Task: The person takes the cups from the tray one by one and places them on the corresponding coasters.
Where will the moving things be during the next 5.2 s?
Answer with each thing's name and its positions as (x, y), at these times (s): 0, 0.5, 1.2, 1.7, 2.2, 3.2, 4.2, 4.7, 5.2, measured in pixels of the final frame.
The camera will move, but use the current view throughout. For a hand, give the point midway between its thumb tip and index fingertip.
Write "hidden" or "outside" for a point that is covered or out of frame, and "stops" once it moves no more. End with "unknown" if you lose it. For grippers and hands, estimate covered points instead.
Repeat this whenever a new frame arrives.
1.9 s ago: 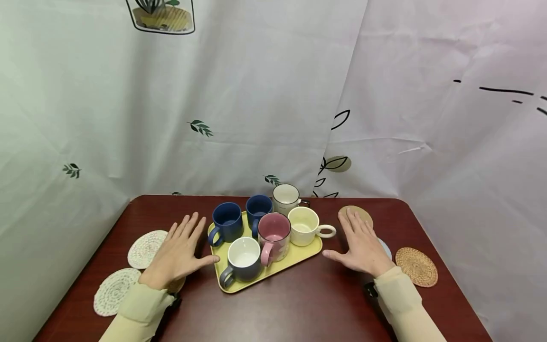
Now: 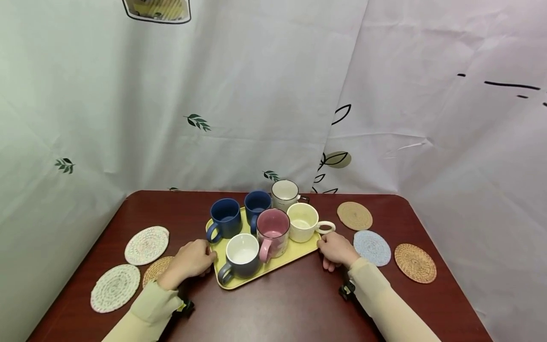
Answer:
yellow tray with mugs: (263, 245) (266, 246) (272, 254) (277, 259) (279, 262) (279, 265) stops
left hand: (205, 260) (206, 260) (210, 261) (212, 264) (214, 264) stops
right hand: (318, 252) (321, 258) (331, 281) (336, 296) (338, 302) (342, 313) (344, 273) (332, 274) (332, 274)

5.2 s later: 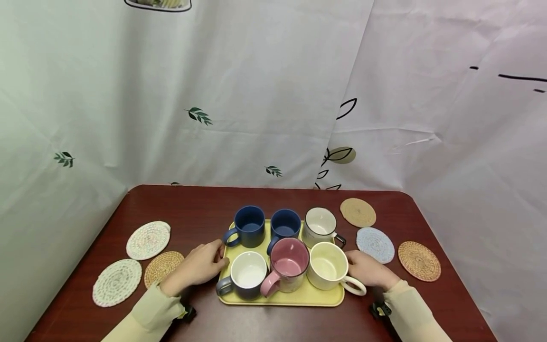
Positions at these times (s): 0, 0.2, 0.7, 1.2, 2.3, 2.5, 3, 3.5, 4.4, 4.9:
white pink-speckled woven coaster: (149, 240) (149, 240) (149, 240) (150, 239) (173, 229) (182, 224) (204, 214) (220, 208) (238, 203) (241, 203)
left hand: (218, 262) (217, 260) (184, 241) (153, 235) (173, 228) (183, 224) (204, 214) (220, 208) (237, 205) (240, 204)

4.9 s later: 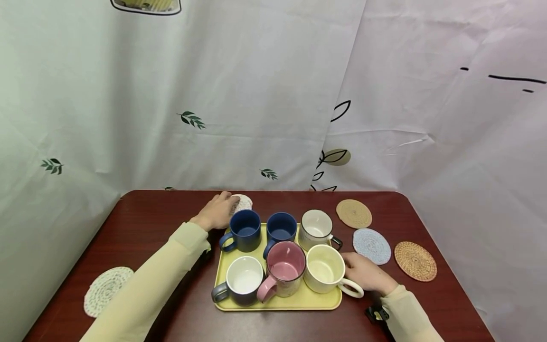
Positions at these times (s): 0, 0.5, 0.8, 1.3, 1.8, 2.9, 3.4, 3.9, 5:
orange-brown woven coaster: hidden hidden hidden hidden hidden (162, 278) (162, 278) (161, 277) (178, 252)
left hand: (235, 207) (235, 208) (234, 208) (226, 209) (209, 230) (171, 279) (171, 278) (165, 279) (182, 252)

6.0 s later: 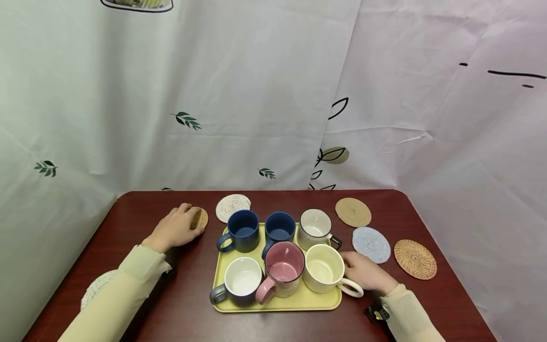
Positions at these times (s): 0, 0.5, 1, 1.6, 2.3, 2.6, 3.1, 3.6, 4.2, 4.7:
white pink-speckled woven coaster: (233, 207) (233, 207) (244, 206) (249, 206) stops
orange-brown woven coaster: (191, 221) (198, 213) (210, 210) (217, 209) stops
left hand: (194, 220) (202, 212) (214, 209) (219, 208) (224, 208) (224, 208) (223, 208) (221, 206) (205, 219) (177, 248)

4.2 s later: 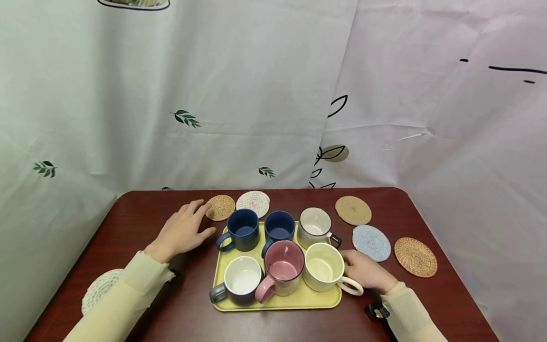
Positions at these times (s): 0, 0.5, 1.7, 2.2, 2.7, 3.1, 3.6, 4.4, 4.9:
white green-speckled woven coaster: (104, 291) (104, 291) (109, 293) (118, 285) (139, 268) (159, 251) (174, 234) (184, 215) (186, 211)
left hand: (205, 218) (177, 248) (117, 290) (124, 284) (144, 270) (163, 252) (178, 234) (187, 215) (188, 209)

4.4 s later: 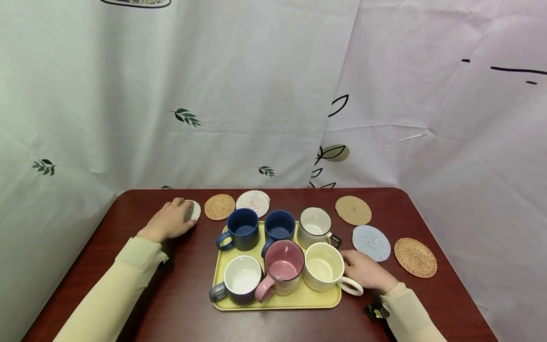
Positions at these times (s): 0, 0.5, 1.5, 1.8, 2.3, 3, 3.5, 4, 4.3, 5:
left hand: (187, 214) (188, 208) (189, 207) (189, 207) (186, 215) (207, 250) (213, 259) (213, 267) stops

